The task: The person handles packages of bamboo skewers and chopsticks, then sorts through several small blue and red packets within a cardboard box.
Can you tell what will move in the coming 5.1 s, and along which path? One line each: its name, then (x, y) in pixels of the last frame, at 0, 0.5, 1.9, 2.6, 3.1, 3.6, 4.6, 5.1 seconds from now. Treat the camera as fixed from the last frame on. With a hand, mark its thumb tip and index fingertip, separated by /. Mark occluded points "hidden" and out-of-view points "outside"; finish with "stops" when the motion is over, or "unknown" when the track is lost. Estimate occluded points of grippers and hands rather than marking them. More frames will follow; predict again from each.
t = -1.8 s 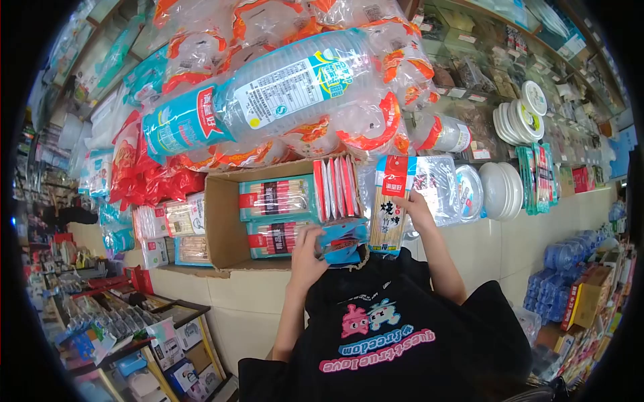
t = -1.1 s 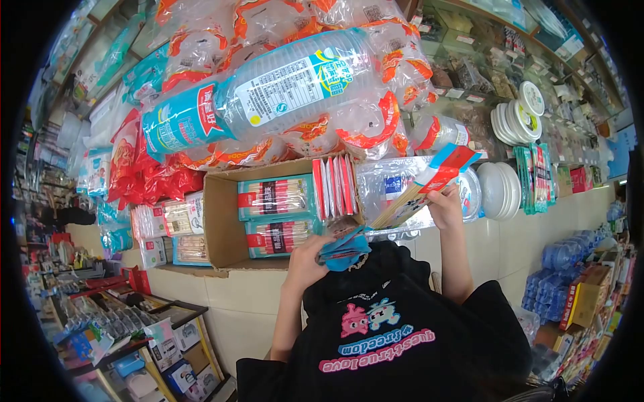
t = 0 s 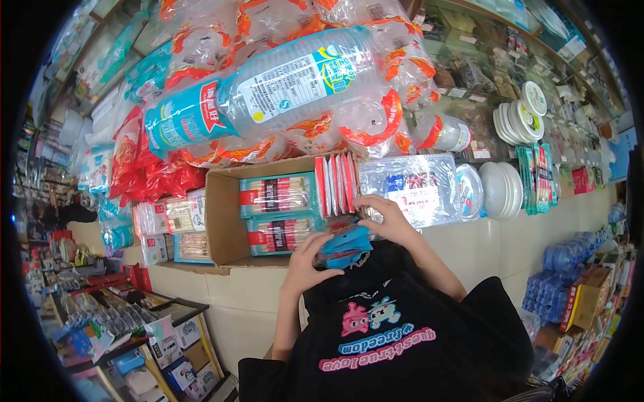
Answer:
bamboo skewer pack with blue and red header: hidden (344, 241) (337, 257) (340, 251) (342, 248) hidden hidden hidden
left hand: (334, 262)/(334, 237) (320, 230)/(321, 224) (301, 264)/(302, 260) (325, 256)/(323, 249) (327, 254)/(322, 254) (326, 255)/(321, 254) (321, 257)/(317, 238) (322, 244)/(323, 216)
right hand: (362, 222)/(355, 204) (370, 215)/(371, 222) (359, 236)/(345, 228) (383, 205)/(351, 220) (378, 210)/(358, 222) (390, 201)/(377, 198) (368, 239)/(359, 212) (360, 238)/(357, 217)

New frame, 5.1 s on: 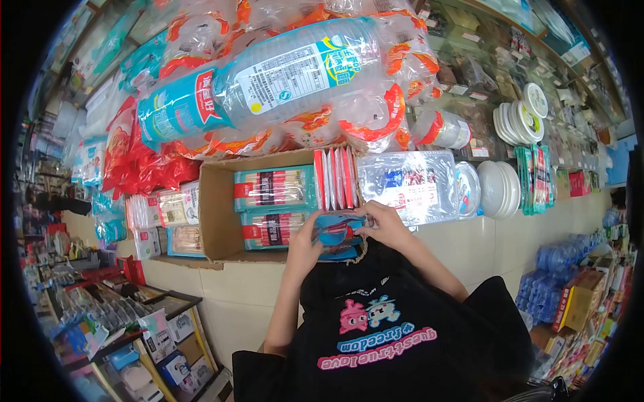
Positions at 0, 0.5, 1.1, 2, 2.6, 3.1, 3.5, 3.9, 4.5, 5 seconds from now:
bamboo skewer pack with blue and red header: hidden hidden hidden (335, 216) (329, 226) (271, 238) (250, 229) (234, 236) (262, 244) (338, 225)
left hand: (319, 240)/(321, 211) (327, 252)/(313, 214) (312, 222)/(313, 214) (308, 213)/(309, 208) (296, 228)/(298, 221) (310, 265)/(285, 238) (277, 242)/(258, 216) (234, 243)/(232, 229) (255, 247)/(263, 232) (321, 232)/(327, 219)
right hand: (358, 234)/(355, 213) (366, 230)/(365, 209) (362, 229)/(362, 213) (361, 229)/(357, 221) (364, 228)/(364, 226) (280, 259)/(280, 258) (237, 286)/(234, 281) (363, 227)/(363, 222) (346, 231)/(343, 205) (360, 231)/(355, 216)

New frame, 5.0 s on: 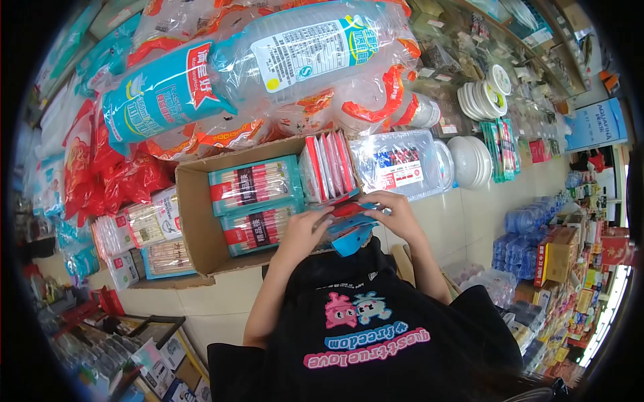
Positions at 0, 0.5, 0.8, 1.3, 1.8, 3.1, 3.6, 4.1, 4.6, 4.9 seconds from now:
left hand: (327, 222)/(330, 207) (315, 223)/(309, 206) (323, 227)/(324, 213) (317, 227)/(318, 222) (315, 227)/(312, 214) (317, 235)/(318, 217) (319, 224)/(317, 219) (317, 225)/(314, 224) (320, 229)/(322, 219) (321, 226)/(322, 222)
right hand: (367, 213)/(361, 200) (369, 206)/(368, 177) (368, 208)/(363, 180) (368, 205)/(366, 201) (373, 199)/(370, 185) (378, 213)/(380, 202) (374, 216)/(378, 208) (376, 219)/(378, 209) (376, 218)/(379, 204) (377, 218)/(377, 201)

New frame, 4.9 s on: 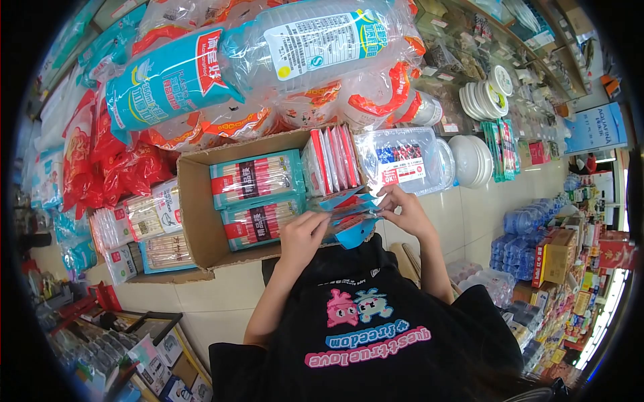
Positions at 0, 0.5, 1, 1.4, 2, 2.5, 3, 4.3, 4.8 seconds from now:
bamboo skewer pack with blue and red header: (349, 217) (326, 232) (294, 283) (324, 263) (256, 212) (266, 231) (341, 207) hidden hidden
left hand: (325, 219)/(327, 215) (293, 247)/(297, 245) (290, 294)/(293, 298) (262, 251)/(276, 236) (270, 234)/(262, 218) (280, 241)/(268, 215) (317, 218)/(315, 209) (323, 217)/(325, 205) (317, 219)/(320, 210)
right hand: (380, 213)/(381, 195) (379, 214)/(377, 198) (313, 270)/(300, 242) (339, 244)/(341, 239) (367, 197)/(364, 198) (364, 202)/(351, 184) (367, 206)/(361, 194) (378, 204)/(370, 199) (369, 207)/(360, 200)

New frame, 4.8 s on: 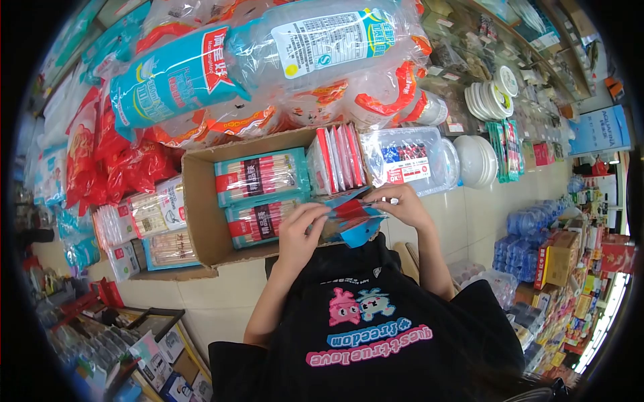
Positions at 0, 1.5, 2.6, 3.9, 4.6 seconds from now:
left hand: (322, 218)/(325, 209) (331, 225)/(332, 220) (325, 220)/(333, 207) (326, 220)/(327, 207) (331, 227)/(331, 220)
right hand: (374, 206)/(366, 199) (375, 203)/(373, 199) (393, 199)/(384, 189) (391, 198)/(385, 191) (379, 204)/(374, 200)

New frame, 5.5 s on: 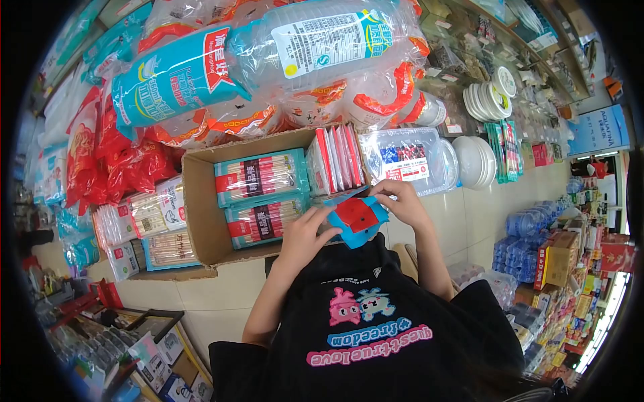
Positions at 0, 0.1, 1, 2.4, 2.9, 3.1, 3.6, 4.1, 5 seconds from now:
left hand: (340, 231)/(332, 208) (339, 229)/(332, 207) (333, 225)/(326, 206) (334, 204)/(330, 196) (342, 208)/(337, 200) (339, 212)/(335, 208) (328, 208)/(325, 207) (328, 202)/(322, 194) (344, 217)/(340, 207)
right hand: (376, 198)/(372, 196) (372, 196)/(369, 194) (385, 198)/(383, 190) (366, 197)/(367, 192) (365, 206)/(378, 201) (367, 212)/(375, 205) (363, 204)/(364, 199) (363, 198)/(362, 191) (368, 211)/(363, 203)

